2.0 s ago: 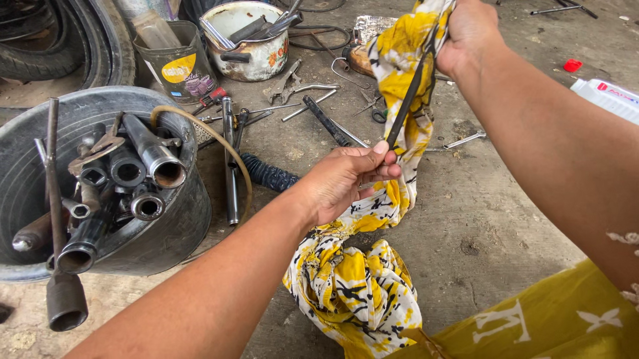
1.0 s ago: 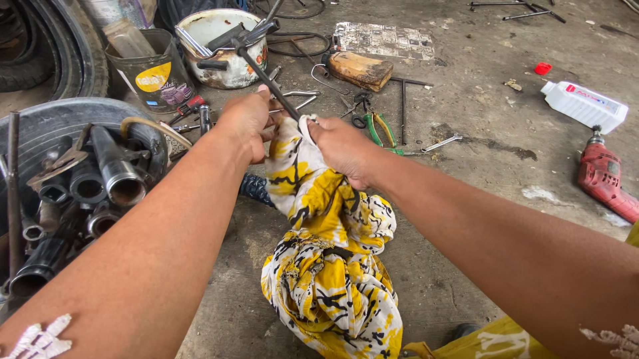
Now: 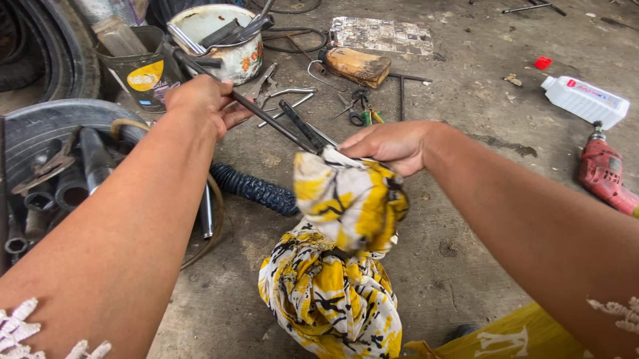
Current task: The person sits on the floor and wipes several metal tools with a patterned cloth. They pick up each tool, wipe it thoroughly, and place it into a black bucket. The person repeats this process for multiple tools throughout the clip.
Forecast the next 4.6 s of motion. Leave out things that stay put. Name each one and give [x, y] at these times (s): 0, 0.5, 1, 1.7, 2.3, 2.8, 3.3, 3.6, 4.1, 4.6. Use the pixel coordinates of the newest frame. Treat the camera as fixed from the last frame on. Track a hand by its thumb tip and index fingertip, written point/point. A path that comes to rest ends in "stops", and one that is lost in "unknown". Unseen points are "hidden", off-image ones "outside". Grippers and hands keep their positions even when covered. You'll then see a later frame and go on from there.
yellow, white and black patterned cloth: [334, 254] [352, 250] [354, 250] [350, 252] [374, 226] [377, 234] [370, 251] [374, 251] [365, 253] [351, 251]
dark metal socket wrench rod: [262, 114] [91, 123] [30, 214] [39, 236] [51, 234] [66, 230] stops
chrome T-handle socket wrench: [323, 136] [323, 136] [323, 136] [323, 136] [323, 136] [323, 136] [343, 141] [343, 138] [324, 125] [324, 105]
left hand: [227, 81]/[230, 82] [104, 65]/[99, 68] [45, 164]/[39, 165] [51, 183]/[51, 187] unknown
right hand: [337, 156]/[325, 171] [338, 158]/[330, 173] [333, 168]/[326, 181] [332, 163]/[327, 182] [466, 86]/[438, 65] [456, 110]/[448, 103] [373, 171]/[392, 168] [370, 167]/[384, 164] [350, 153]/[366, 154] [346, 127]/[350, 146]

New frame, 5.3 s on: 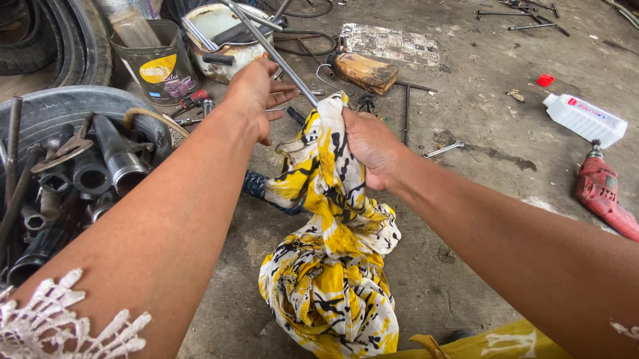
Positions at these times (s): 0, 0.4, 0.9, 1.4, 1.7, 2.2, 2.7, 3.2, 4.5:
yellow, white and black patterned cloth: [332, 239] [333, 241] [342, 244] [356, 236] [349, 243] [355, 224] [370, 223] [377, 227] [374, 229]
chrome T-handle socket wrench: [290, 73] [279, 88] [315, 90] [382, 57] [379, 67] [380, 64] [410, 95] [420, 116] [420, 116]
left hand: [271, 63]/[290, 76] [286, 77]/[289, 81] [322, 86]/[326, 101] [371, 131]/[350, 136] [396, 153]/[390, 156] [352, 103]/[329, 116] [388, 139]/[392, 165] [406, 175]/[401, 197] [389, 186]/[391, 199]
right hand: [335, 108]/[317, 127] [320, 129]/[310, 156] [327, 98]/[317, 130] [386, 45]/[368, 68] [377, 56]/[372, 71] [373, 59]/[359, 74] [433, 34]/[418, 37] [449, 31]/[431, 38] [483, 9]/[470, 17]

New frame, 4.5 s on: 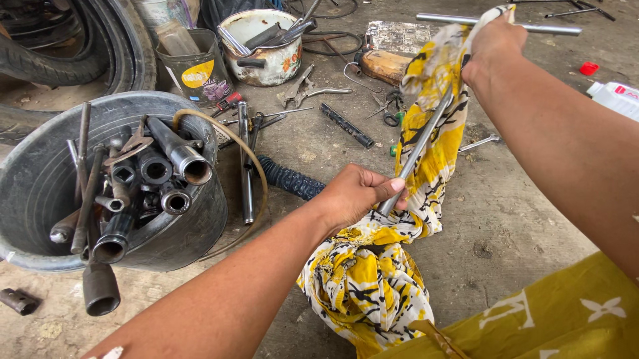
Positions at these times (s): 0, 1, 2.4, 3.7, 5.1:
yellow, white and black patterned cloth: [389, 229] [371, 244] [357, 216] [359, 244] [302, 230]
chrome T-handle socket wrench: [437, 115] [355, 168] [311, 168] [333, 99] [123, 144]
left hand: [404, 184]/[405, 199] [360, 136]/[352, 134] [309, 124]/[308, 134] [280, 156]/[289, 170] [373, 277]/[358, 288]
right hand: [508, 4]/[494, 13] [371, 69]/[363, 69] [357, 64]/[350, 72] [348, 105]/[335, 115] [116, 141]/[118, 146]

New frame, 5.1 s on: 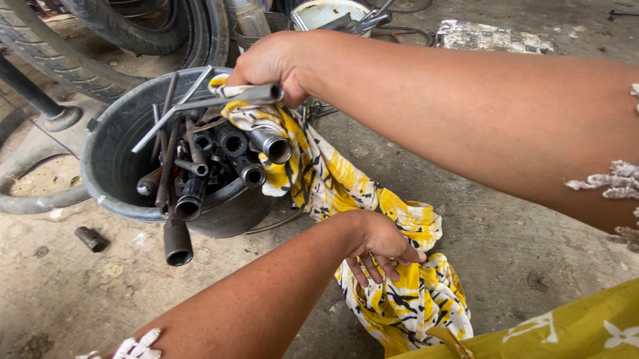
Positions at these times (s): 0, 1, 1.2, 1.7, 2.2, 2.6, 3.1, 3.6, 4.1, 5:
yellow, white and black patterned cloth: [369, 204] [411, 221] [408, 235] [427, 231] [505, 112] hidden hidden hidden hidden outside
chrome T-handle socket wrench: [220, 101] [195, 102] [195, 102] [195, 102] [195, 102] [195, 102] [195, 102] hidden hidden hidden
left hand: [426, 261]/[404, 269] [381, 226]/[365, 207] [387, 207]/[375, 181] [427, 167]/[417, 159] [491, 30]/[461, 48] outside unknown
right hand: [223, 96]/[223, 101] [474, 114]/[453, 118] [493, 162]/[471, 159] [499, 167]/[481, 164] [586, 85]/[574, 82] outside unknown

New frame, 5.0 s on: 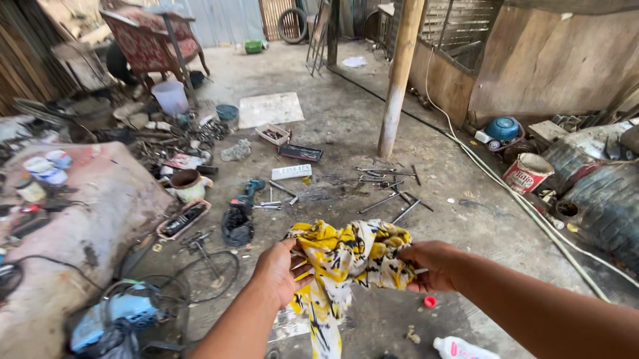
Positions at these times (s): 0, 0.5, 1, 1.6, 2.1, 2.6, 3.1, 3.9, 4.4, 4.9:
yellow, white and black patterned cloth: [339, 261] [386, 161] [405, 121] [420, 96] [424, 96] [447, 124] [450, 130] [433, 198] [415, 224] [413, 236]
left hand: [297, 241]/[307, 245] [353, 155]/[358, 161] [381, 111]/[387, 117] [398, 88]/[402, 93] [404, 87]/[409, 90] [426, 108]/[429, 114] [432, 125]/[435, 135] [416, 189]/[413, 201] [417, 220]/[408, 223] [403, 207]/[399, 212]
right hand: [398, 254]/[398, 259] [423, 148]/[423, 154] [440, 103]/[441, 106] [448, 85]/[450, 88] [445, 86]/[447, 92] [450, 108]/[452, 111] [455, 116]/[451, 122] [426, 184]/[425, 189] [412, 195]/[410, 197] [410, 210]/[408, 203]

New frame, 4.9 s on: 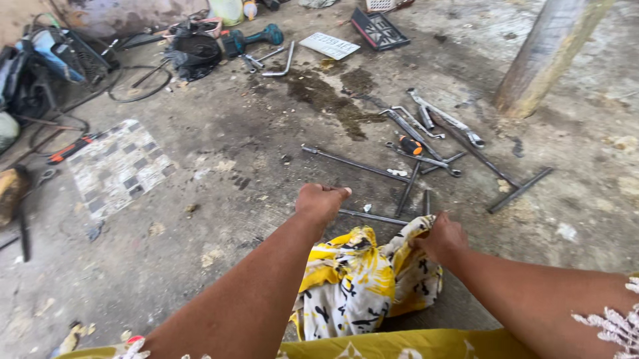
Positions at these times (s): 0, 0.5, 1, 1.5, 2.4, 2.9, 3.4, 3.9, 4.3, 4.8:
yellow, white and black patterned cloth: [359, 281] [353, 277] [358, 232] [353, 236] [358, 230] [338, 219] [357, 230] [348, 239] [359, 246] [359, 242]
steel T-handle socket wrench with dark crossbar: [367, 216] [366, 208] [359, 174] [347, 156] [303, 102] [233, 110] [307, 98] [375, 103] [413, 84] [411, 80]
left hand: [349, 193]/[339, 198] [344, 193]/[337, 201] [335, 142]/[350, 172] [342, 130]/[349, 140] [355, 133]/[354, 143] [287, 103]/[286, 106] [323, 112]/[325, 115] [349, 138]/[346, 143] [374, 158]/[388, 179] [378, 156]/[383, 164]
right hand: [417, 240]/[438, 224] [415, 217]/[430, 220] [384, 144]/[382, 146] [365, 155]/[359, 153] [392, 133]/[404, 151] [446, 150]/[445, 155] [406, 99]/[384, 102] [371, 155]/[363, 147] [394, 153]/[399, 143] [392, 145]/[402, 132]

